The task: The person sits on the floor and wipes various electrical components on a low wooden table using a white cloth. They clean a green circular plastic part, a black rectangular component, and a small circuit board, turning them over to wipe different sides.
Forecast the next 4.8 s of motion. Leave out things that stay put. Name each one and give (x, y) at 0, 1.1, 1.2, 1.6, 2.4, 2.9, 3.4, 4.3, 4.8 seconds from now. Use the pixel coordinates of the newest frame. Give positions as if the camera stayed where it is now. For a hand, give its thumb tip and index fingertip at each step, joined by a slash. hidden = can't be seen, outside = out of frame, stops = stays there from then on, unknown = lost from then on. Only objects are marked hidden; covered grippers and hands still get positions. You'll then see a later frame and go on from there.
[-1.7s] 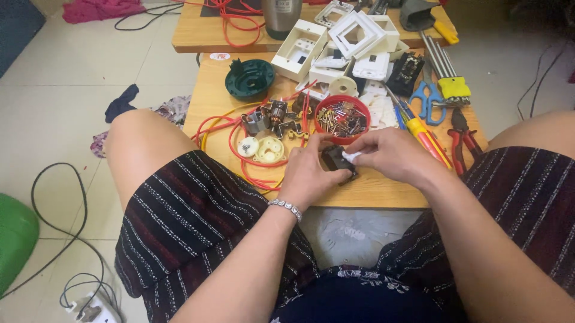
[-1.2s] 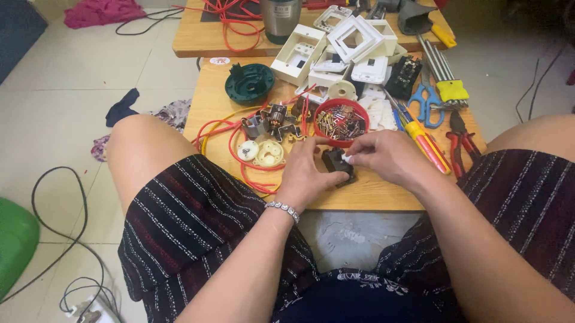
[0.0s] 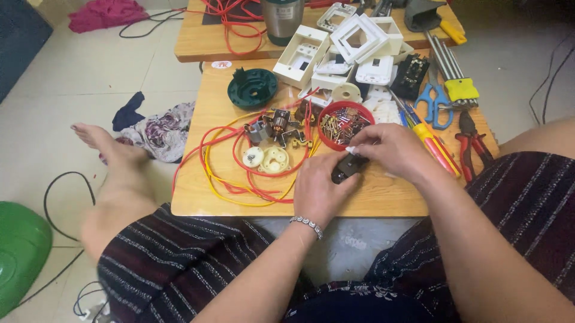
black rectangular electrical component: (348, 167) (354, 168) (356, 167) (356, 169) (366, 185) (357, 174) (357, 174) (354, 175) (345, 177)
small white cloth: (351, 150) (372, 166) (373, 161) (370, 160) (368, 159) (376, 152) (374, 161) (366, 161) hidden
left hand: (358, 179)/(347, 156) (357, 180)/(351, 154) (357, 179)/(351, 154) (357, 180)/(351, 155) (378, 203)/(372, 174) (368, 193)/(353, 164) (368, 194)/(354, 164) (365, 192)/(347, 168) (361, 187)/(346, 172)
right hand: (357, 157)/(352, 149) (376, 171)/(369, 163) (380, 165)/(376, 158) (374, 165)/(368, 158) (374, 164)/(372, 157) (384, 158)/(381, 150) (379, 163)/(378, 157) (368, 164)/(370, 160) (347, 172)/(350, 169)

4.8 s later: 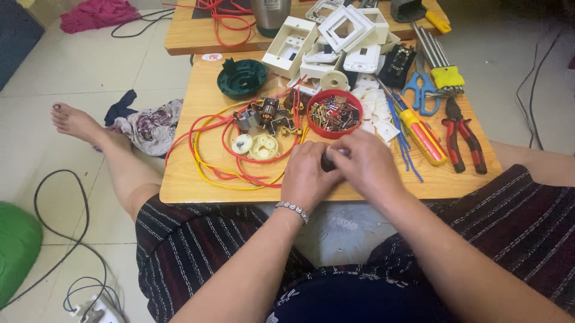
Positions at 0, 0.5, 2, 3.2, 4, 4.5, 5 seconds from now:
black rectangular electrical component: (330, 161) (327, 162) (333, 159) (329, 162) (339, 159) (340, 159) (351, 154)
small white cloth: hidden hidden (346, 151) hidden (359, 140) (361, 140) (376, 139)
left hand: (346, 169)/(331, 156) (333, 165)/(331, 154) (350, 173)/(334, 153) (340, 168)/(334, 155) (351, 174)/(333, 154) (352, 175)/(333, 154) (365, 165)/(348, 139)
right hand: (331, 155)/(335, 153) (325, 160)/(328, 156) (342, 153)/(346, 149) (332, 168)/(329, 163) (351, 146)/(350, 142) (355, 147)/(355, 141) (376, 139)/(374, 133)

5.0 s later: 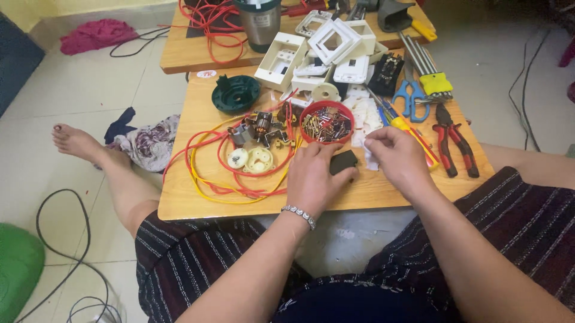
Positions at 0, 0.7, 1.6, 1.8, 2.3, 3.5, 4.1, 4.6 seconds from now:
black rectangular electrical component: (343, 162) (342, 155) (339, 157) (334, 159) (339, 155) (334, 158) stops
small white cloth: (367, 146) (349, 139) (348, 140) (333, 147) (351, 139) (340, 149) hidden hidden
left hand: (357, 173)/(340, 148) (349, 171)/(335, 145) stops
right hand: (368, 147)/(365, 141) (354, 138)/(352, 127) (351, 145)/(353, 139) (339, 151)/(340, 147) (354, 141)/(356, 137) (347, 153)/(333, 144) (332, 152)/(330, 145) (335, 154)/(332, 148)

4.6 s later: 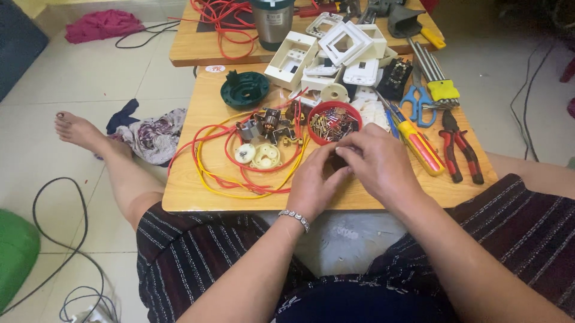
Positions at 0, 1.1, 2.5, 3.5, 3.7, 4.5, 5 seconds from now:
black rectangular electrical component: (337, 161) (330, 173) (339, 168) (329, 169) (344, 167) (345, 164) (348, 164)
small white cloth: hidden (332, 166) (348, 152) (353, 151) (354, 151) (354, 164) (384, 155)
left hand: (351, 172)/(340, 147) (343, 182)/(339, 161) (343, 185)/(332, 165) (340, 181)/(330, 168) (343, 184)/(332, 165) stops
right hand: (341, 155)/(339, 149) (337, 169)/(335, 163) (350, 155)/(352, 153) (332, 162)/(334, 159) (354, 153)/(357, 150) (359, 168)/(360, 165) (385, 157)/(387, 152)

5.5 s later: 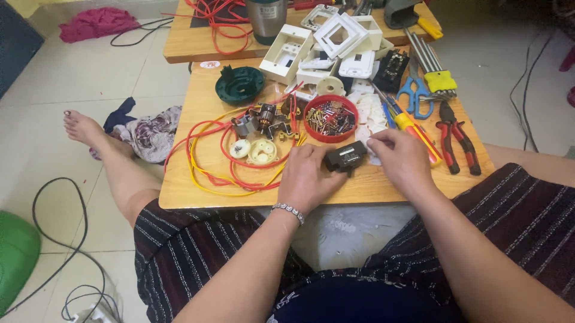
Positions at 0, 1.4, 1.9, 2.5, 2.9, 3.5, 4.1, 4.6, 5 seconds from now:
black rectangular electrical component: (345, 158) (338, 158) (340, 155) stops
small white cloth: (371, 148) (341, 144) (351, 137) (352, 139) (353, 143) (351, 143) (349, 147) (348, 154) (353, 144)
left hand: (340, 177)/(334, 151) (346, 175)/(335, 145) (347, 175)/(336, 145) (347, 166)/(328, 125) (350, 171)/(336, 131) stops
right hand: (370, 146)/(371, 142) (346, 148)/(345, 142) (354, 142)/(355, 136) (358, 138)/(360, 130) (353, 155)/(355, 139) (353, 145)/(357, 137) (349, 154)/(354, 151) (351, 157)/(353, 155) (355, 149)/(358, 146)

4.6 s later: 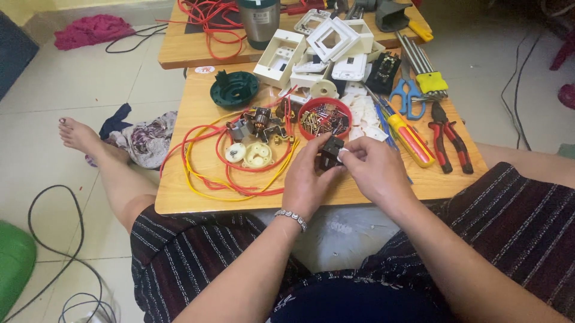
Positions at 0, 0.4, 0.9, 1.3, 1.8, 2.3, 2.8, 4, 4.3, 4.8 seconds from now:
left hand: (346, 172)/(331, 134) (346, 172)/(330, 134) (344, 171)/(330, 133) (345, 171)/(329, 134) (346, 167)/(325, 123) (347, 166)/(325, 132) (344, 166)/(324, 134) (341, 163)/(317, 139) stops
right hand: (346, 158)/(347, 156) (350, 149)/(353, 146) (345, 157)/(347, 157) (345, 157)/(345, 154) (353, 154)/(355, 147) (345, 157)/(347, 152) (348, 160)/(349, 152) (345, 148)/(345, 145) (346, 149)/(344, 154) (348, 149)/(346, 162)

